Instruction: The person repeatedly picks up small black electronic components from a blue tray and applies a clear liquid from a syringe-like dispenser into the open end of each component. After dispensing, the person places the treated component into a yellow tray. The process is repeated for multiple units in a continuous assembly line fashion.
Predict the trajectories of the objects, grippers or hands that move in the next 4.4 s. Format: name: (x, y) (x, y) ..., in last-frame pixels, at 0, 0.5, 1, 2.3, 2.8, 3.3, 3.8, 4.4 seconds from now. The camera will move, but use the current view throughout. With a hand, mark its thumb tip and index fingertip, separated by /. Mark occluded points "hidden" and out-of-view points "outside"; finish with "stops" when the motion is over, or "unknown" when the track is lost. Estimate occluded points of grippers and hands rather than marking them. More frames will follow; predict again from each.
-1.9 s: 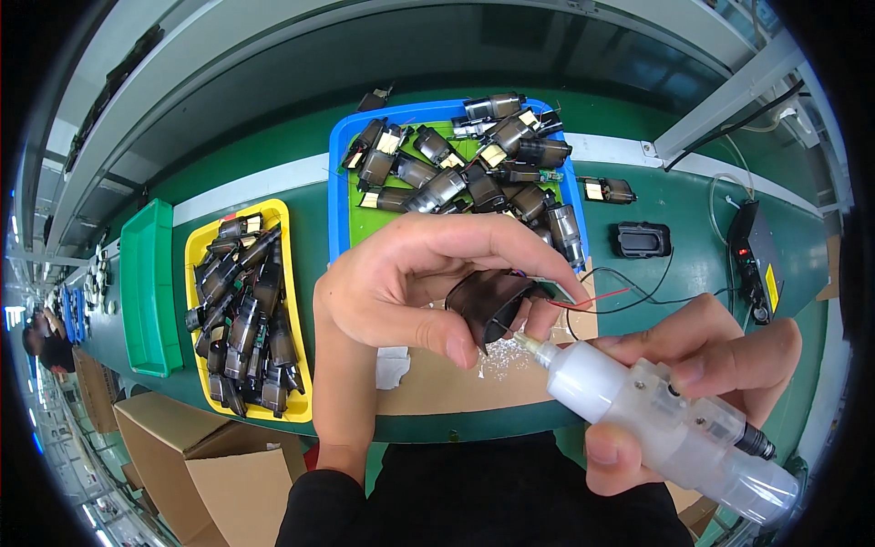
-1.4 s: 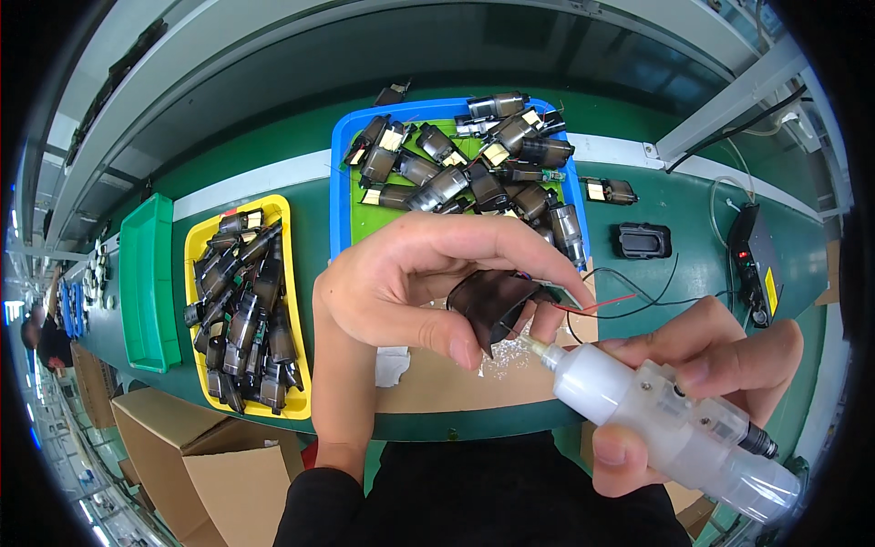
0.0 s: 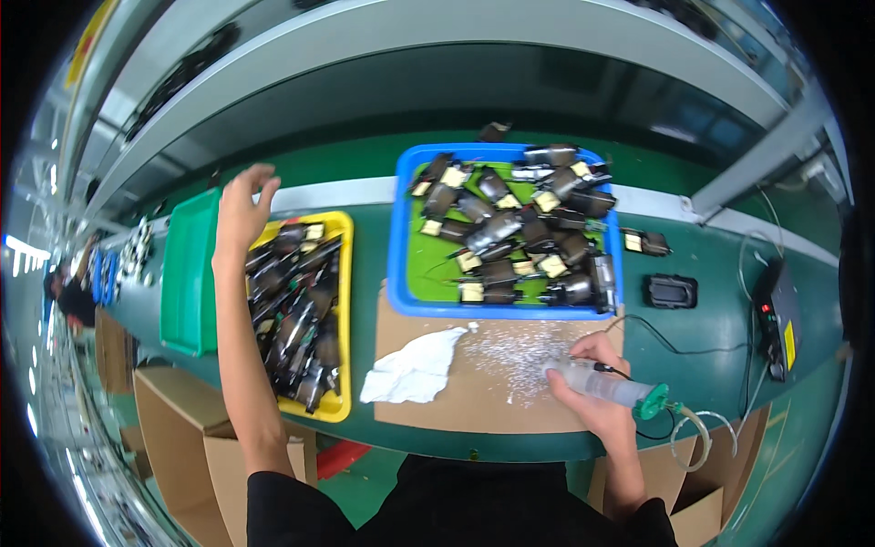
translucent syringe glue dispenser: (604, 384) (627, 403) (741, 426) (675, 427) (668, 433) stops
black electronic component with wires: (494, 133) (495, 103) (570, 277) (537, 328) (532, 332) stops
left hand: (282, 180)/(277, 170) (503, 127)/(488, 110) (535, 239)/(599, 233) (517, 396)/(582, 310) (513, 408)/(586, 320) (511, 409)/(586, 323) (510, 404)/(583, 320) (511, 404)/(587, 316)
right hand: (554, 374)/(579, 357) (574, 379)/(601, 364) (748, 406)/(763, 353) (615, 422)/(692, 355) (612, 431)/(692, 366) (627, 425)/(690, 361) (639, 417)/(688, 357) (646, 428)/(699, 359)

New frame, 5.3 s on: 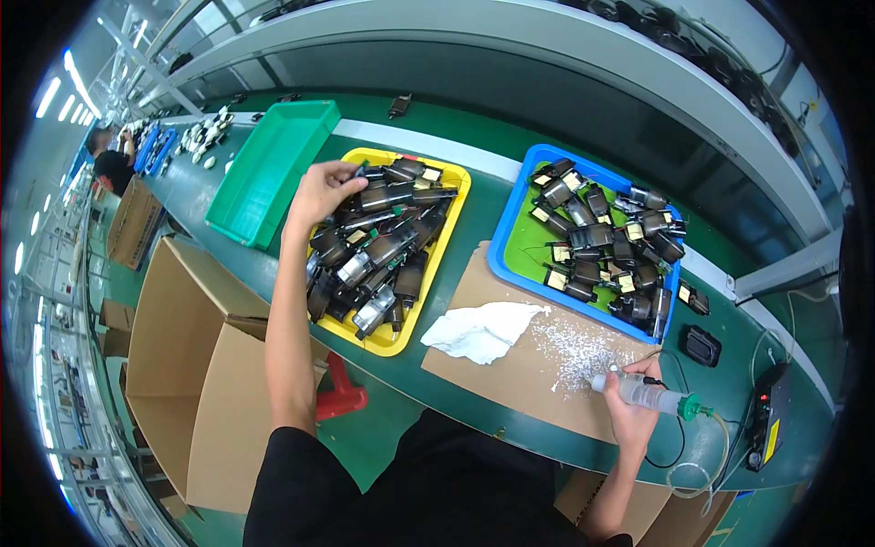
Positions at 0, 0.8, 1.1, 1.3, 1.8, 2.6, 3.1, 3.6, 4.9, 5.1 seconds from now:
translucent syringe glue dispenser: (645, 394) (667, 411) (675, 413) (682, 409) (776, 380) (753, 345) (756, 340) (751, 341) (746, 348) (749, 348)
black electronic component with wires: (591, 237) (593, 230) (588, 174) (591, 196) (663, 250) (647, 293) stops
left hand: (363, 182)/(355, 168) (593, 237)/(604, 210) (574, 176)/(581, 164) (586, 181)/(609, 185) (673, 221)/(696, 242) (648, 306)/(683, 285) (632, 308)/(685, 283) (633, 311)/(686, 287) (642, 315)/(689, 294) (642, 315)/(691, 291)
right hand: (612, 377)/(630, 375) (629, 385)/(647, 387) (638, 385)/(658, 385) (645, 380)/(666, 381) (763, 353)/(779, 353) (718, 350)/(749, 337) (693, 366)/(746, 336) (695, 363)/(746, 338) (717, 353)/(745, 341) (724, 351)/(748, 341)

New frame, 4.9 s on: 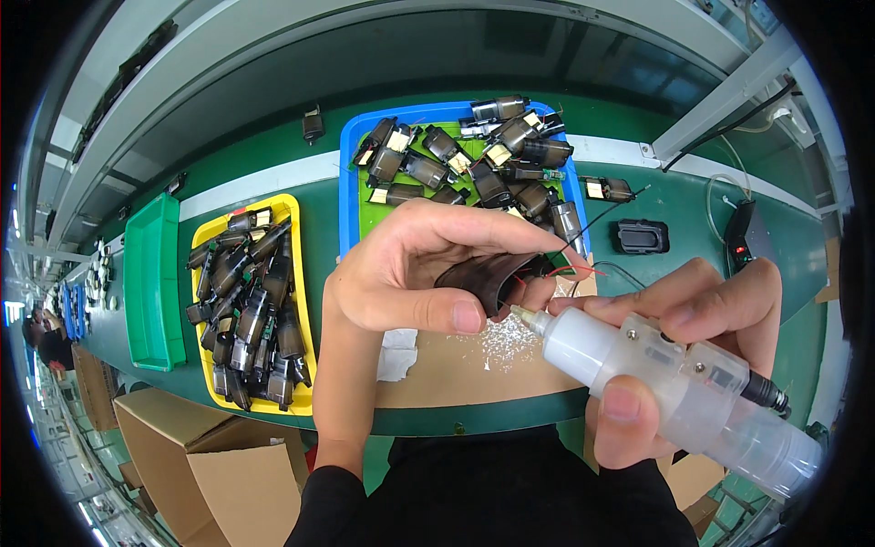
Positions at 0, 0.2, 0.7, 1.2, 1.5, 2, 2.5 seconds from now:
translucent syringe glue dispenser: (673, 392) (682, 386) (700, 360) (611, 288) (598, 270) (559, 302) (559, 302)
black electronic component with wires: (487, 280) (493, 275) (411, 213) (253, 378) (233, 402) (161, 337) (176, 322)
left hand: (481, 330)/(563, 246) (482, 329)/(566, 241) (404, 188)/(451, 160) (234, 377)/(252, 327) (232, 411)/(227, 356) (168, 330)/(169, 322) (179, 315)/(181, 301)
right hand: (615, 392)/(687, 302) (628, 388)/(692, 298) (701, 340)/(705, 276) (603, 274)/(586, 276) (601, 272)/(597, 300) (401, 322)/(415, 333) (317, 334)/(322, 317)

